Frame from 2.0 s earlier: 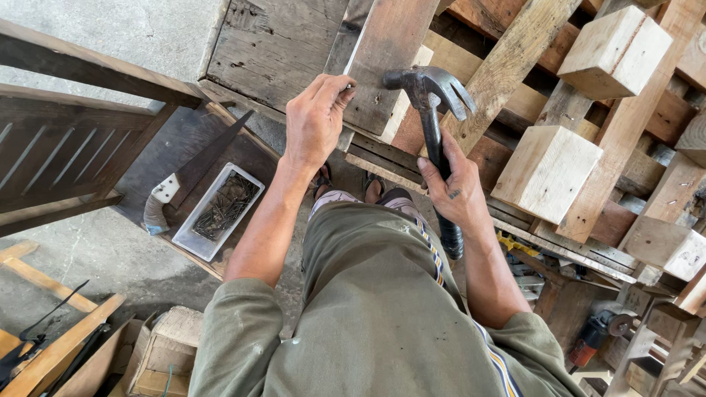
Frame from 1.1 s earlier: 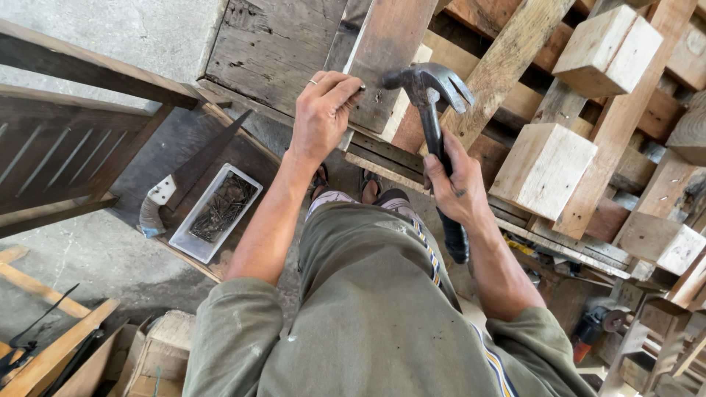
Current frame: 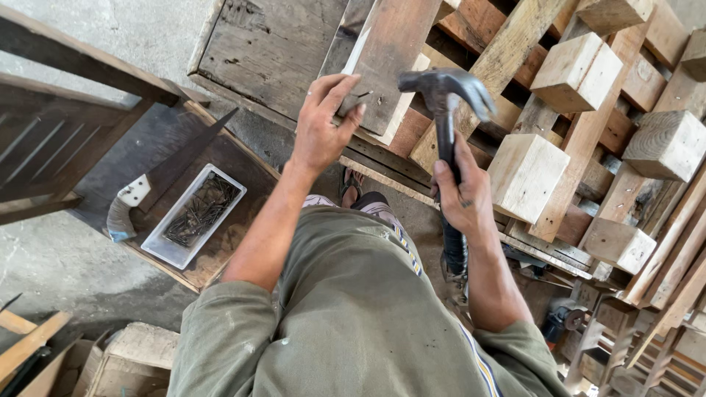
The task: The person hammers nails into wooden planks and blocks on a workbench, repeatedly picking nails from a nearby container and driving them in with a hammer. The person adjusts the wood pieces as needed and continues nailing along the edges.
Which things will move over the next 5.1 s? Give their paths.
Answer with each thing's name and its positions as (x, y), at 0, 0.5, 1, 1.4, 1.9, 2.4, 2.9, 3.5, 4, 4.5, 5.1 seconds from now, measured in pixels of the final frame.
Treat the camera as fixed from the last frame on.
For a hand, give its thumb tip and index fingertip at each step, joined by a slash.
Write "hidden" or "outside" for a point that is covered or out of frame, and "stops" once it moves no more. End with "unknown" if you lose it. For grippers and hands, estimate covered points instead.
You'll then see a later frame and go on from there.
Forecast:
claw hammer with black grip: (447, 149) (438, 145) (444, 137) (450, 136) (450, 137) (445, 135) (454, 134) (467, 112) (441, 119) (438, 121) (456, 122)
long dark brown plank: (394, 50) outside outside (378, 19) (382, 41) (380, 41) (381, 33) (376, 36) (386, 25) (382, 17) (389, 10)
pale wooden block: (402, 108) (338, 72) (337, 72) (348, 72) (353, 68) (346, 65) (348, 62) (348, 62) (352, 61) (351, 55) (354, 53)
left hand: (364, 108)/(355, 77) (389, 130)/(331, 97) (386, 128)/(333, 94) (395, 130)/(341, 97) (401, 127)/(338, 98) (390, 124)/(333, 93) (390, 126)/(334, 94) (391, 127)/(334, 93) (389, 125)/(337, 94) (390, 123)/(335, 92) (393, 119)/(336, 87)
right hand: (437, 164)/(450, 129) (428, 156)/(435, 124) (433, 154)/(440, 119) (442, 152)/(448, 116) (439, 148)/(444, 116) (438, 150)/(442, 111) (449, 150)/(450, 113) (459, 136)/(462, 88) (442, 139)/(441, 95) (439, 137)/(440, 98) (450, 137)/(452, 95)

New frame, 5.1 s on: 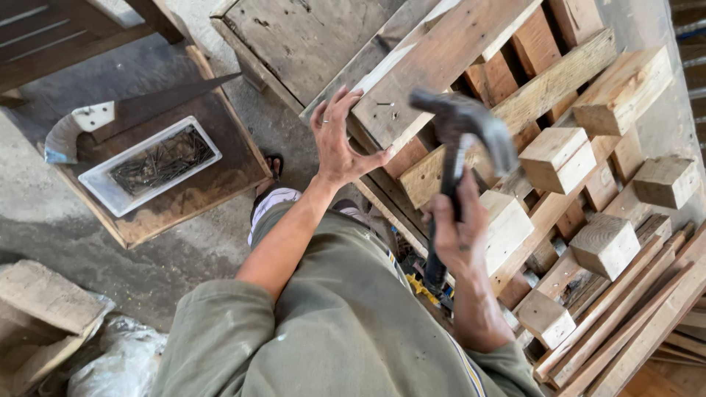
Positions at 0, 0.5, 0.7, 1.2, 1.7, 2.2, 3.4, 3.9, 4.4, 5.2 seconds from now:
claw hammer with black grip: (450, 182) (427, 180) (462, 187) (438, 181) (435, 167) (435, 174) (456, 181) (488, 215) (482, 220) (615, 377)
long dark brown plank: (438, 57) (443, 45) (449, 32) (449, 14) outside outside (459, 60) (471, 87) (472, 87) (474, 81)
pale wooden block: (381, 73) (378, 78) (381, 85) (404, 92) stops
left hand: (393, 151)/(357, 96) (393, 155)/(354, 101) (391, 155)/(353, 105) (352, 146)/(353, 101) (361, 110)/(370, 86) (372, 109)/(372, 87) (384, 115)/(391, 92) (397, 120)/(409, 97) stops
right hand: (440, 193)/(457, 158) (421, 190)/(439, 157) (448, 207)/(466, 171) (428, 194)/(445, 163) (420, 177)/(440, 152) (425, 184)/(440, 160) (435, 198)/(462, 171) (451, 218)/(480, 190) (436, 210)/(466, 183) (617, 382)/(603, 333)

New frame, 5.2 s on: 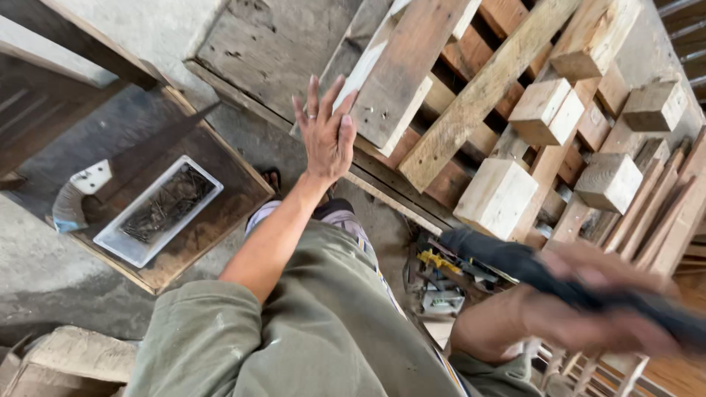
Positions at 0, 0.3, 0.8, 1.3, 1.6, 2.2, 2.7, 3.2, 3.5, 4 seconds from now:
claw hammer with black grip: (596, 298) (431, 175) (409, 163) (408, 167) (369, 169) (312, 172) (303, 156) (373, 181) (444, 201) (534, 173)
long dark brown plank: (408, 61) (416, 57) (423, 50) (419, 50) (411, 53) (388, 73) stops
left hand: (346, 120)/(355, 93) (350, 118)/(359, 90) (349, 115)/(356, 88) (346, 119)/(343, 83) (347, 118)/(339, 83) (141, 229)/(125, 228) (142, 232)/(134, 224) (142, 228)/(138, 216) (150, 192)/(147, 164) outside
right hand: (599, 302)/(577, 262) (426, 189)/(439, 164) (416, 189)/(432, 156) (432, 188)/(455, 152) (411, 177)/(431, 140) (396, 188)/(413, 153) (388, 184)/(409, 150) (395, 193)/(416, 159) (407, 205)/(420, 170) (468, 183)/(479, 159)

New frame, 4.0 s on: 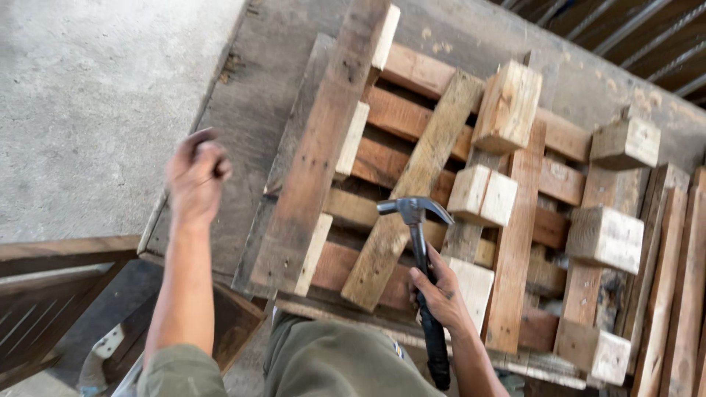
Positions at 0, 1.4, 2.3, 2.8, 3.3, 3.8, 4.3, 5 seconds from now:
claw hammer with black grip: (422, 265) (343, 94) (343, 94) (366, 136) (334, 143) (266, 277) (220, 295) (216, 279)
long dark brown plank: (323, 138) (340, 130) (329, 120) (304, 136) (301, 160) (309, 167) (318, 171) (324, 172)
left hand: (212, 148)/(214, 137) (336, 53)/(332, 46) (280, 107)/(272, 98) (297, 120)/(273, 108) (302, 122)/(298, 124) (307, 133)/(306, 142) (314, 134)/(314, 145) (313, 135)/(310, 147)
right hand: (412, 270)/(421, 239) (370, 29)/(384, 11) (349, 57)/(353, 47) (401, 154)/(418, 127) (394, 144)/(395, 141) (332, 287)/(339, 279) (285, 307)/(301, 299) (297, 282)/(322, 273)

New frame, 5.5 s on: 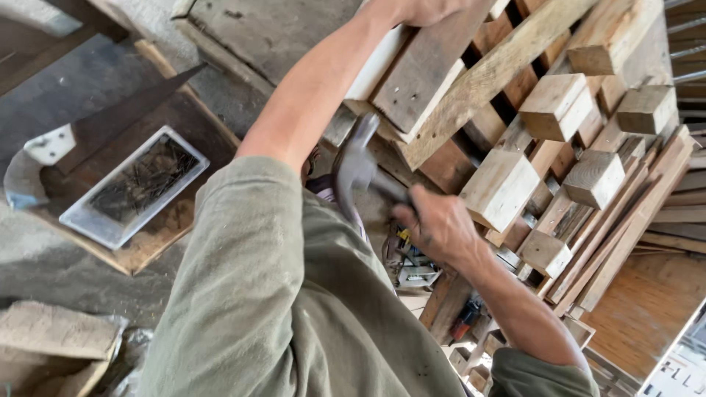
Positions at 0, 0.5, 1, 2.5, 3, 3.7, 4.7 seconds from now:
claw hammer with black grip: (397, 193) (424, 230) (533, 229) (551, 54) stops
long dark brown plank: (432, 55) (445, 47) outside outside outside outside outside
left hand: (464, 3)/(445, 18) outside outside outside outside outside outside
right hand: (398, 215)/(415, 212) (411, 228)/(426, 225) (491, 218)/(488, 204) outside outside outside outside

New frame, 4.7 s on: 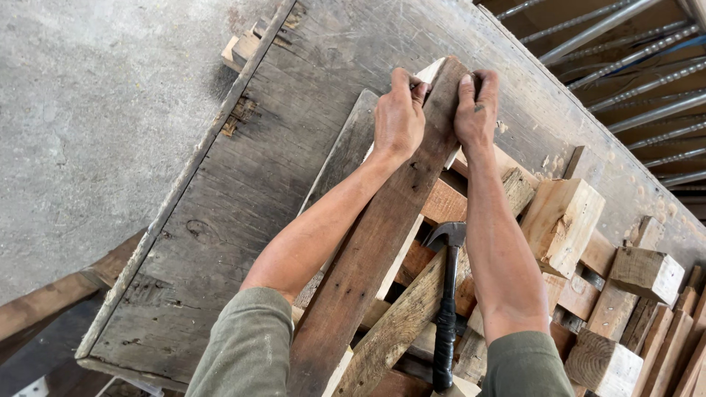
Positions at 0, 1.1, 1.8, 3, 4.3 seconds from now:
claw hammer with black grip: (448, 296) (448, 296) (452, 298) (513, 171) (531, 164)
long dark brown plank: (375, 243) (392, 241) (400, 233) (400, 233) (397, 225)
steel nail: (420, 84) hidden (446, 78) (446, 81) (464, 75)
left hand: (421, 84)/(411, 87) (446, 73)/(448, 59) (442, 77)/(442, 73) (442, 73)/(444, 71) (445, 110)/(427, 81)
right hand: (466, 78)/(470, 78) (448, 89)/(450, 87) (425, 311)/(455, 287) (491, 164)/(478, 155) (521, 160)/(501, 157)

